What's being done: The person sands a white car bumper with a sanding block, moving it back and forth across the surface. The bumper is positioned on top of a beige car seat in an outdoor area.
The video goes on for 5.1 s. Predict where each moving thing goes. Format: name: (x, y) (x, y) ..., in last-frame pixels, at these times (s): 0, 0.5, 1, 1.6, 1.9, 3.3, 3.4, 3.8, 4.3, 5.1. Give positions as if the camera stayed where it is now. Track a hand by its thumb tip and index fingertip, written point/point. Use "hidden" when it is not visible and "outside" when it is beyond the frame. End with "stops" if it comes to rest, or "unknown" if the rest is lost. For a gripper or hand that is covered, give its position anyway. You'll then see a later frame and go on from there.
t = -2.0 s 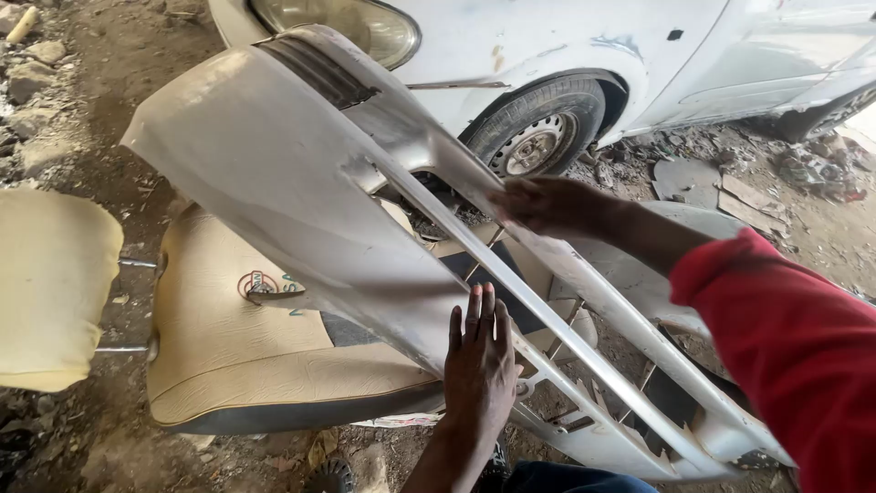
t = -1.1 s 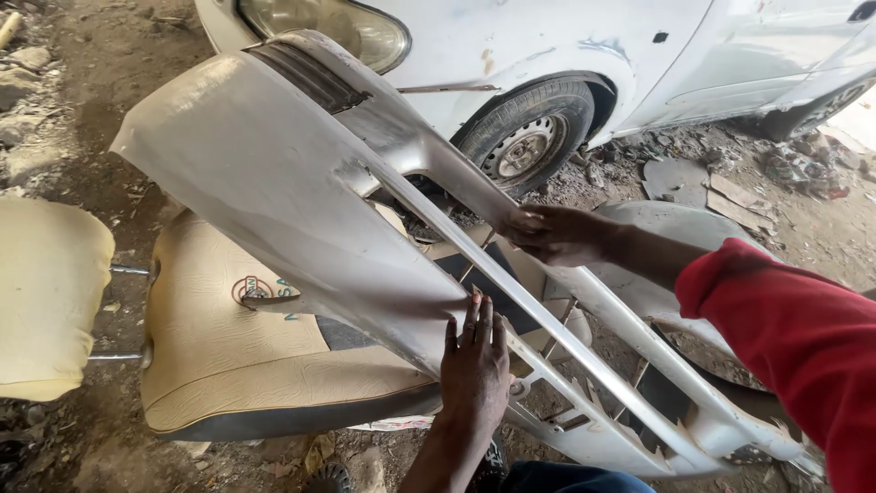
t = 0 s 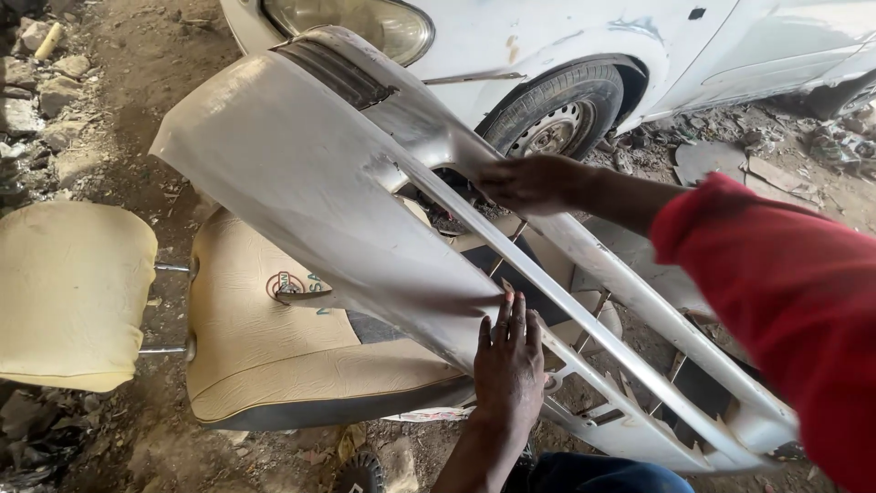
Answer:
reddish-brown sanding block: (489, 178) (493, 183) (516, 200) (523, 204) (461, 141) (461, 141) (463, 145) (503, 175) (500, 174) (494, 170)
right hand: (526, 183)/(490, 189) (541, 172)/(503, 190) (540, 216)/(509, 214) (545, 211)/(512, 210) (486, 150)/(455, 154) (481, 158)/(449, 145) (482, 160)/(452, 150) (522, 191)/(492, 180) (518, 193)/(491, 179) (510, 195)/(484, 178)

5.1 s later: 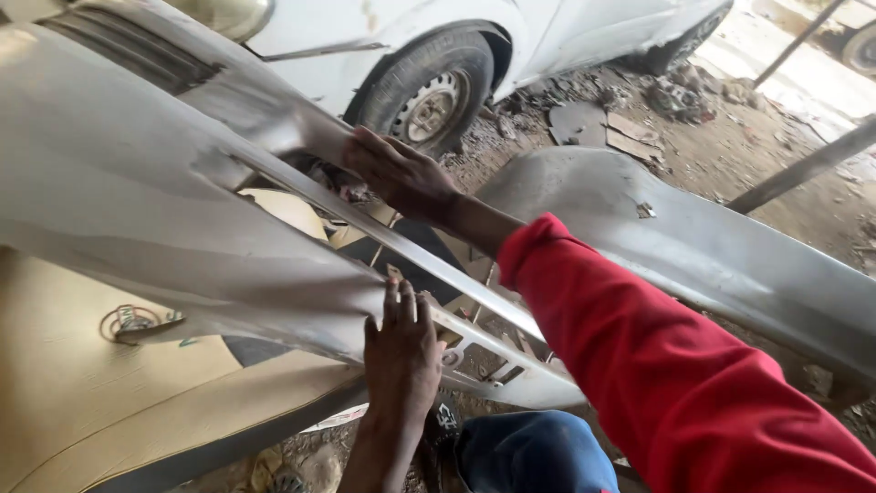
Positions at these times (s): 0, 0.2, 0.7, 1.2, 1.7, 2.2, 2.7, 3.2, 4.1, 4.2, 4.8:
white car bumper: (312, 236) (309, 234) (318, 247) (327, 242) (319, 245) (319, 242) (320, 241) (329, 248) (319, 242) stops
reddish-brown sanding block: (356, 149) (339, 133) (313, 122) (332, 138) (393, 174) (382, 169) (328, 124) (371, 164) (399, 181) (413, 183) (351, 139)
left hand: (446, 347)/(419, 293) (443, 346)/(420, 297) (441, 348)/(420, 299) (454, 345)/(436, 295) (449, 350)/(423, 289) (456, 357)/(424, 290) (456, 355)/(425, 293) (422, 346)/(425, 290) (456, 354)/(422, 291) (458, 354)/(424, 292) (449, 348)/(423, 291)
right hand: (379, 173)/(346, 159) (352, 159)/(327, 142) (335, 140)/(302, 123) (347, 166)/(325, 133) (418, 188)/(380, 183) (406, 172)/(371, 179) (362, 129)/(319, 140) (396, 180)/(357, 175) (421, 198)/(388, 191) (438, 196)/(403, 195) (368, 164)/(339, 146)

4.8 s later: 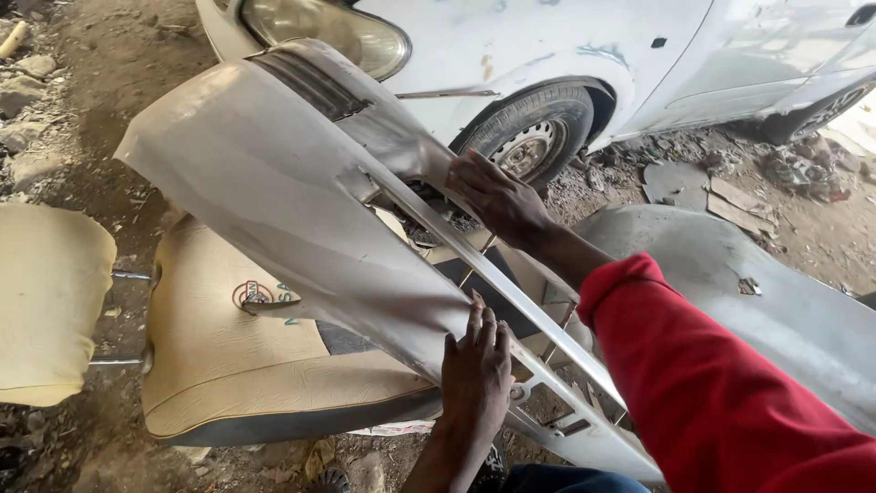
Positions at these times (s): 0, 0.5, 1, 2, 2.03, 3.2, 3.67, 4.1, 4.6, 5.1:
white car bumper: (412, 256) (417, 257) (417, 259) (417, 260) (415, 260) (416, 262) (422, 274) (443, 280) (438, 278) (436, 270)
reddish-brown sanding block: (460, 173) (489, 203) (470, 189) (476, 192) (485, 203) (523, 232) (470, 327) (426, 331) (394, 337) (384, 321)
left hand: (516, 381)/(500, 321) (520, 388)/(502, 317) (520, 392)/(501, 321) (525, 394)/(501, 321) (524, 393)/(501, 321) (515, 385)/(501, 321) (489, 319)/(482, 318) (407, 316)/(421, 339) (377, 333)/(378, 326) (365, 317)/(365, 307)
right hand: (470, 196)/(449, 177) (506, 219)/(478, 204) (483, 206)/(454, 194) (497, 208)/(461, 198) (507, 218)/(471, 207) (546, 248)/(511, 238) (567, 300)/(562, 310) (508, 364)/(519, 338) (490, 342)/(509, 361) (496, 324)/(540, 353)

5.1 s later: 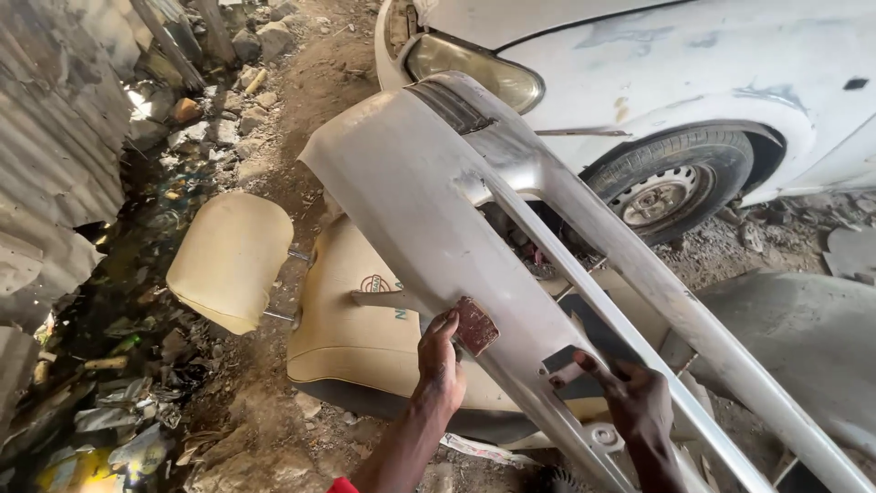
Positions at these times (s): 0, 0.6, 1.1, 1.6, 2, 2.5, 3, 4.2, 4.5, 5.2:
white car bumper: (527, 288) (487, 265) (490, 268) (496, 271) (498, 270) (492, 266) stops
reddish-brown sanding block: (472, 326) (404, 294) (433, 315) (441, 314) (449, 306) (463, 321) (467, 305) (440, 293) stops
left hand: (457, 317)/(458, 310) (385, 280)/(387, 278) (425, 307)/(427, 304) (433, 308)/(416, 305) (453, 308)/(445, 286) (472, 345)/(465, 307) (462, 351)/(472, 300) (453, 318)/(441, 285) (458, 321)/(437, 286) (446, 323)/(436, 285)
right hand: (579, 353)/(622, 394) (524, 316)/(530, 350) (542, 338)/(550, 332) (543, 370)/(551, 344) (511, 379)/(528, 359) (520, 353)/(535, 334) (521, 336)/(532, 323) (527, 337)/(532, 321) (522, 338)/(537, 311) (523, 334)/(530, 320)

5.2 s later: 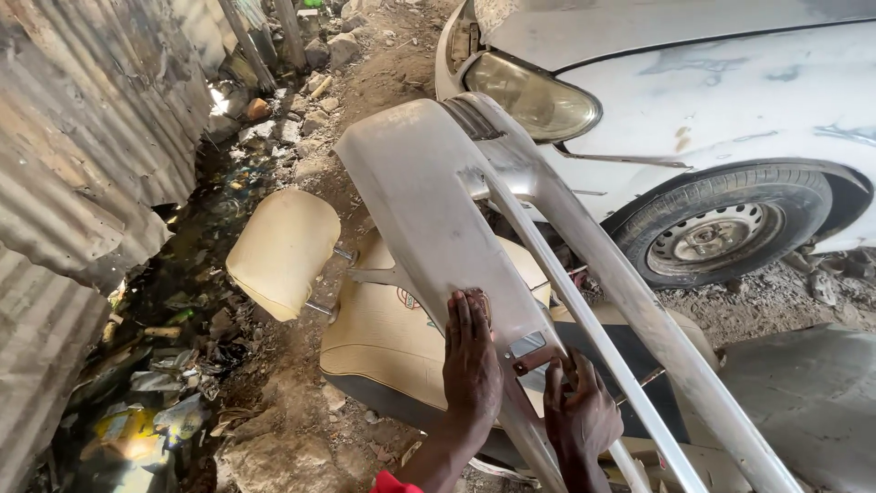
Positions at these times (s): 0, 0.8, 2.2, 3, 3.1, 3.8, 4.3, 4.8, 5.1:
reddish-brown sanding block: (472, 308) (486, 298) (504, 306) (512, 290) (518, 316) (496, 286) (497, 281) (496, 283) (494, 290)
left hand: (480, 340)/(473, 300) (506, 319)/(488, 283) (529, 335)/(514, 294) (528, 308)/(518, 272) (538, 341)/(529, 298) (514, 309)/(506, 272) (516, 306)/(506, 269) (503, 305)/(504, 269) (504, 313)/(500, 274)

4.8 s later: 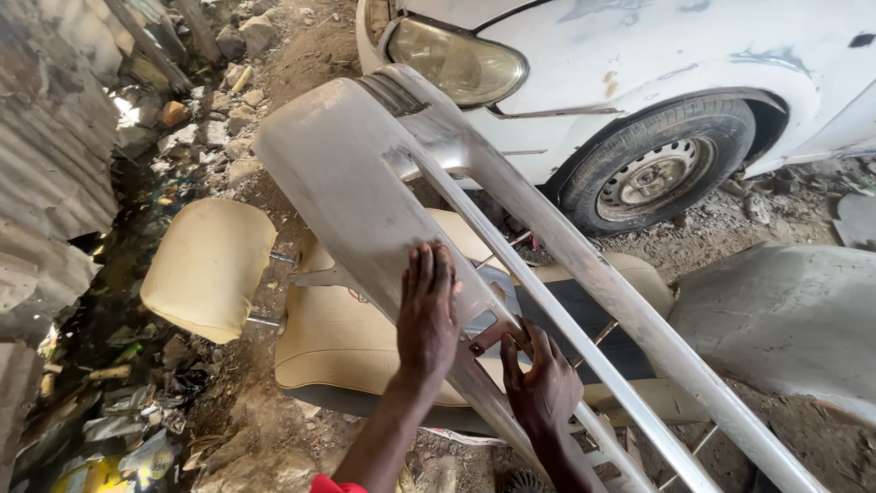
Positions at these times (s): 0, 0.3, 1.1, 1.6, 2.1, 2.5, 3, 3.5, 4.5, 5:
reddish-brown sanding block: (435, 264) (435, 272) (452, 291) (449, 275) (438, 265) (448, 279) (435, 267) (455, 278) (441, 307) (428, 310)
left hand: (446, 285)/(441, 249) (450, 293)/(438, 254) (474, 315)/(461, 276) (455, 303)/(456, 259) (455, 286)/(443, 249) (445, 314)/(458, 264) (448, 288)/(440, 249) (465, 310)/(464, 263) (481, 339)/(444, 296) (478, 333)/(433, 295)

